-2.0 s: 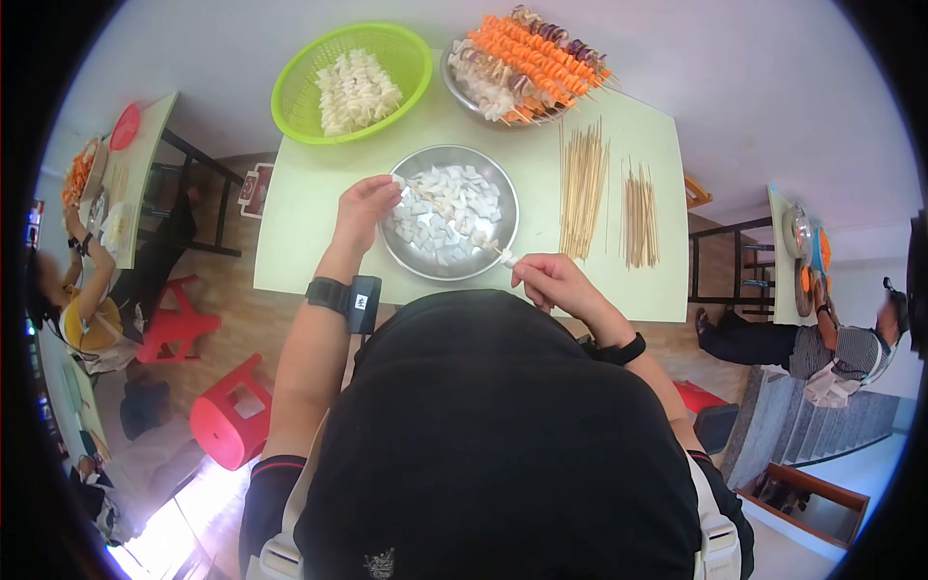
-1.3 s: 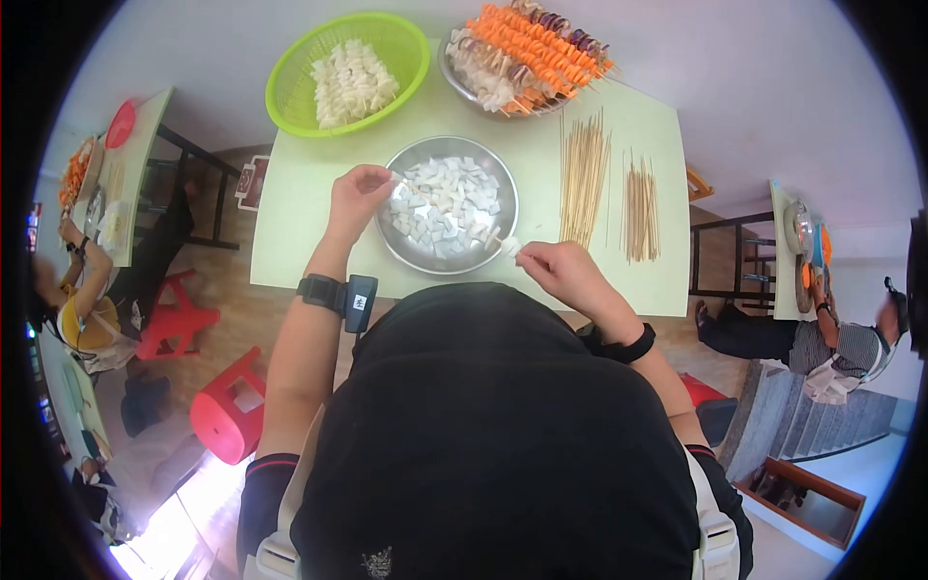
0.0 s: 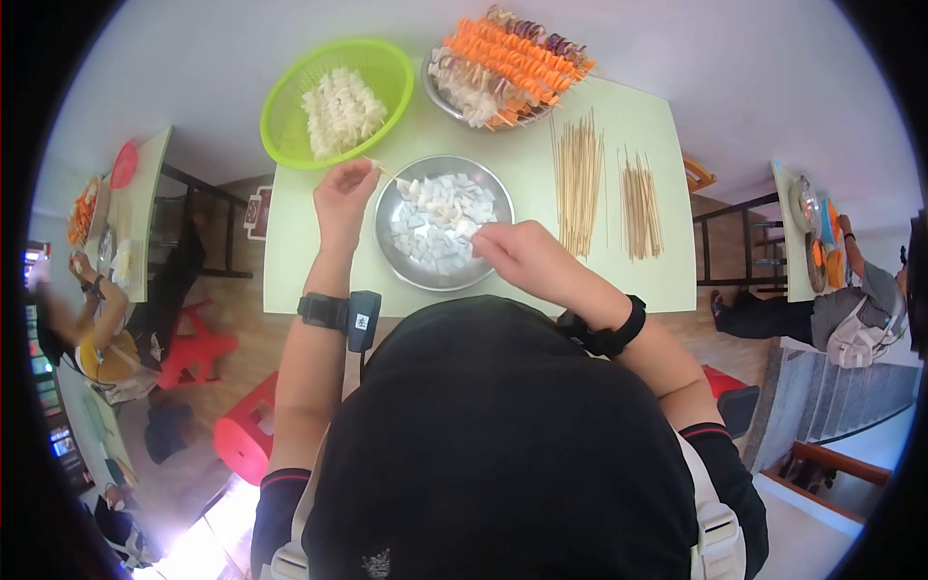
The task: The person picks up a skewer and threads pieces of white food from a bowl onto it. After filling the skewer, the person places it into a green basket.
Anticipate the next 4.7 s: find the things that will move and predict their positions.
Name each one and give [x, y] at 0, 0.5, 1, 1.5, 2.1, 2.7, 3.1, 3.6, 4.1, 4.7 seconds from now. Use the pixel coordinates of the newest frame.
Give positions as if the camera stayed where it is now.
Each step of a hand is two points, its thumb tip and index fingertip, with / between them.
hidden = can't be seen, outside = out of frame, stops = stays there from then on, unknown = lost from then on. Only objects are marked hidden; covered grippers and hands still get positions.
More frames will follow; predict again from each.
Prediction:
bamboo skewer with white food pieces: [432, 203] [438, 183] [435, 189] [489, 181] [527, 205] [509, 217] [466, 225] [465, 224] [464, 223] [443, 239]
white food piece: hidden hidden hidden hidden hidden [400, 214] [397, 197] [403, 195] [403, 195] hidden
left hand: [375, 175]/[368, 167] [378, 168]/[371, 159] [385, 174]/[376, 164] [389, 217]/[385, 205] [394, 228]/[399, 220] [399, 211]/[396, 208] [389, 197]/[390, 195] [392, 196]/[394, 194] [392, 196]/[394, 194] [389, 211]/[384, 208]
right hand: [481, 240]/[480, 244] [494, 208]/[486, 235] [486, 217]/[479, 242] [542, 219]/[533, 242] [569, 243]/[560, 264] [556, 249]/[549, 272] [530, 259]/[528, 281] unknown

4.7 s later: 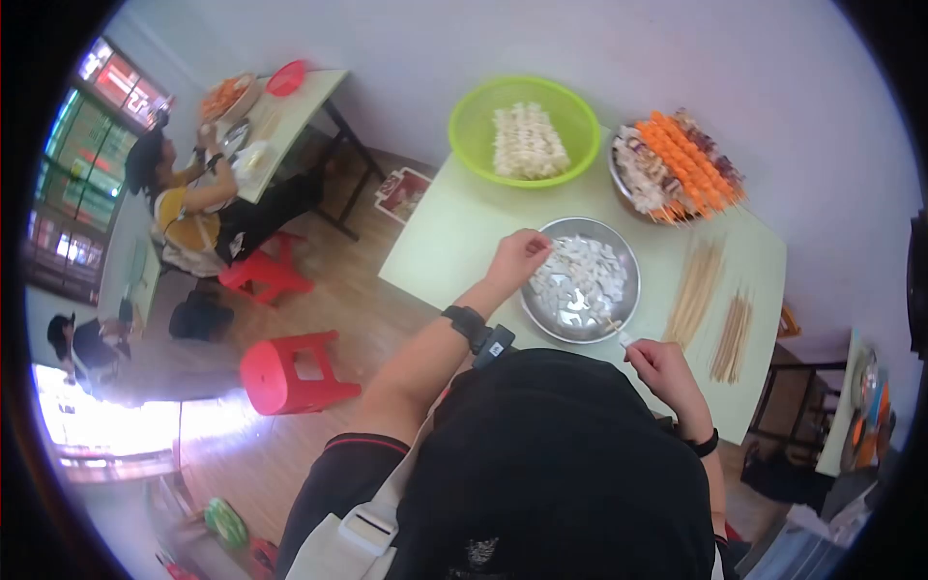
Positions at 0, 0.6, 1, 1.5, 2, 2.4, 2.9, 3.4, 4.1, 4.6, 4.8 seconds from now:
bamboo skewer with white food pieces: [587, 294] [574, 287] [574, 285] [576, 283] [577, 276] [573, 280] [580, 276] [620, 240] [583, 201] [568, 132] [578, 132]
left hand: [547, 249]/[543, 245] [529, 248]/[525, 244] [530, 242]/[526, 239] [533, 242]/[529, 240] [537, 234]/[534, 230] [538, 236]/[535, 229] [546, 236]/[545, 229] [537, 233]/[538, 224] [457, 225]/[460, 221] [424, 221]/[428, 220] [421, 220]/[425, 219]
right hand: [630, 350]/[630, 358] [616, 332]/[615, 341] [620, 321]/[612, 340] [616, 327]/[606, 343] [617, 318]/[606, 337] [614, 319]/[603, 338] [619, 323]/[609, 344] [655, 305]/[643, 322] [610, 233]/[597, 247] [575, 146]/[567, 160] [581, 142]/[577, 157]

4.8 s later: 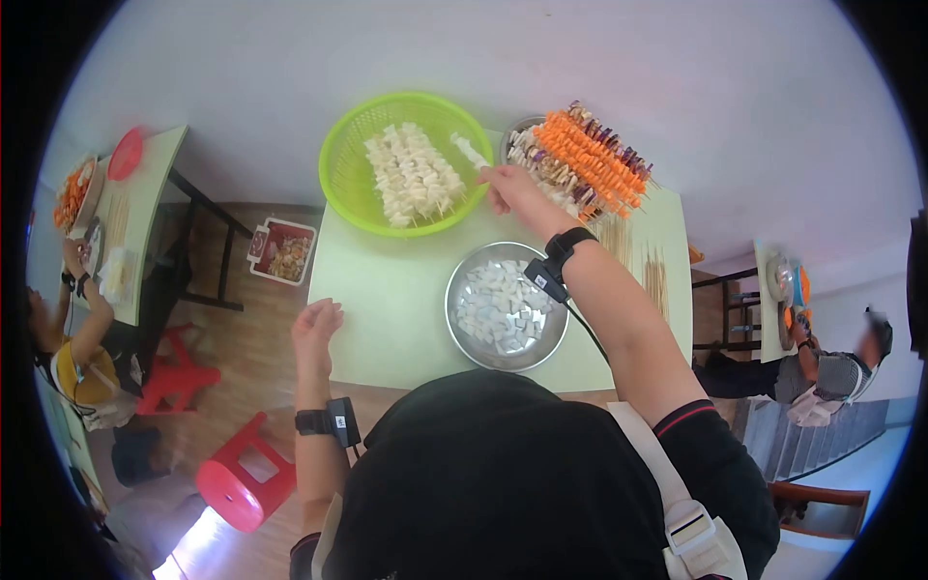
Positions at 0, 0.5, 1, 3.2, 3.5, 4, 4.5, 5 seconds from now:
bamboo skewer with white food pieces: [467, 149] [456, 168] stops
red plastic stool: hidden hidden hidden [546, 448] [568, 436] [550, 422] [530, 406] hidden
left hand: [328, 307]/[330, 301] [369, 287]/[371, 282] [453, 282]/[455, 278] [493, 309]/[480, 304] [476, 302]/[469, 295] [483, 304]/[480, 297] [488, 304]/[486, 299] [479, 302]/[480, 293]
right hand: [484, 171]/[480, 186] [533, 255]/[524, 257] [575, 374]/[565, 377] [466, 437]/[466, 431] [496, 444]/[503, 436] [506, 463]/[508, 455] [551, 423]/[553, 419] [584, 436]/[577, 422]

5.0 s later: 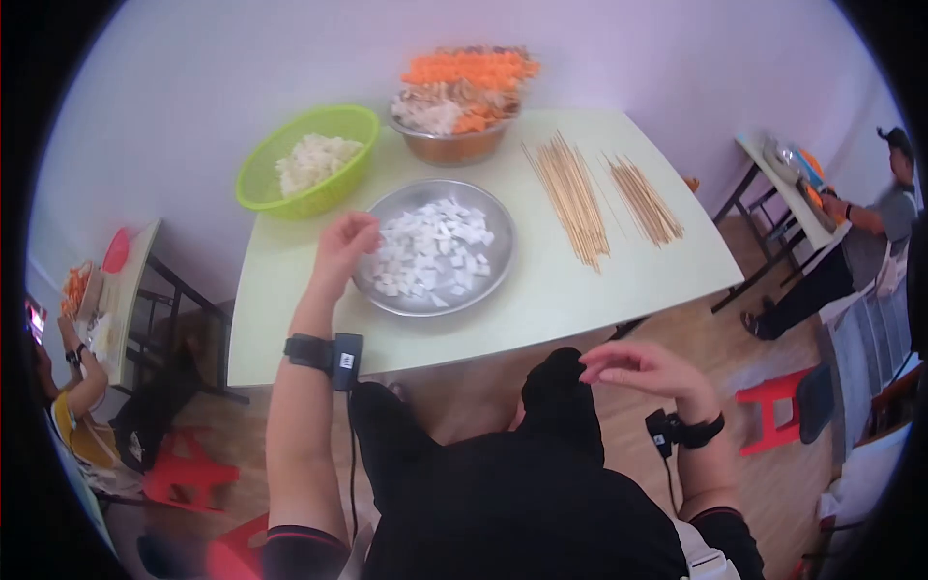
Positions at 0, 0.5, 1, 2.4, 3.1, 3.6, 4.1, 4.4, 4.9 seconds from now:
bamboo skewer with white food pieces: [349, 145] [349, 145] [345, 147] [471, 251] [456, 245] [495, 224] [475, 241] [473, 196] [471, 164]
white food piece: hidden hidden hidden hidden hidden hidden [416, 227] [405, 190] [422, 259]
left hand: [374, 230]/[376, 223] [375, 236]/[377, 229] [377, 238]/[379, 232] [422, 210]/[419, 199] [427, 220]/[423, 212] [415, 241]/[413, 232] [416, 237]/[412, 230] [406, 204]/[402, 198] [417, 269]/[414, 259]
right hand: [605, 377]/[586, 361] [363, 157]/[366, 156] [361, 145]/[369, 139] [528, 305]/[528, 306] [512, 301]/[499, 316] [545, 283]/[533, 296] [541, 292]/[529, 304] [539, 261]/[527, 278] [489, 233]/[473, 248]

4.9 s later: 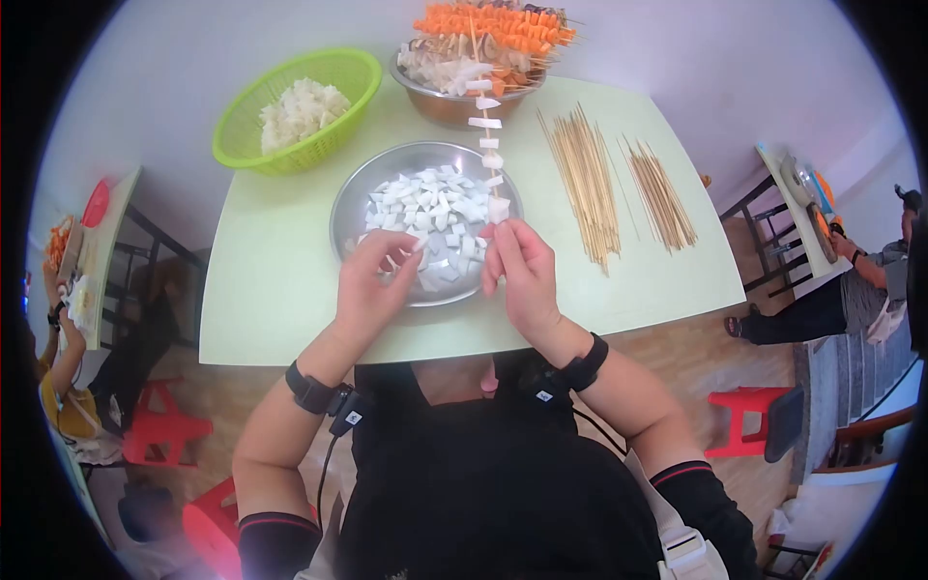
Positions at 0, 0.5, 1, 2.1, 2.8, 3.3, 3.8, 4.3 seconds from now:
bamboo skewer with white food pieces: [489, 138] [410, 69] [395, 134] [384, 148] stops
white food piece: [419, 245] [380, 132] [327, 119] [297, 120] stops
left hand: [413, 256]/[410, 244] [378, 142]/[375, 140] [329, 126]/[323, 121] [302, 132]/[291, 126] stops
right hand: [503, 228]/[481, 241] [457, 144]/[442, 160] [480, 164]/[472, 176] [472, 180]/[467, 196] [474, 176]/[468, 183] [471, 172]/[465, 187] [466, 179]/[456, 192] [457, 191]/[454, 207]

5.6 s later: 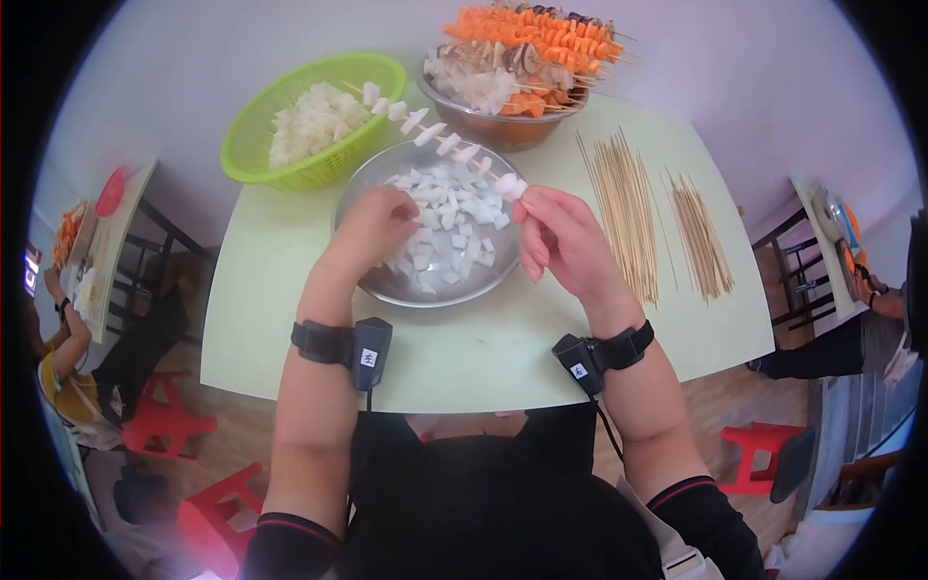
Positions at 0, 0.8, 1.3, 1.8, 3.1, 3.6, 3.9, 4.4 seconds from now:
bamboo skewer with white food pieces: [435, 138] [412, 166] [403, 174] stops
white food piece: hidden [330, 141] [316, 141] [311, 141] hidden hidden hidden hidden
left hand: [411, 226]/[409, 215] [324, 158]/[324, 149] [311, 153]/[308, 145] stops
right hand: [532, 195]/[521, 222] [518, 207]/[512, 236] [510, 213]/[506, 243] [510, 213]/[504, 241] [503, 223]/[498, 244] [501, 220]/[491, 243] [503, 217]/[493, 240] [495, 221]/[485, 238]

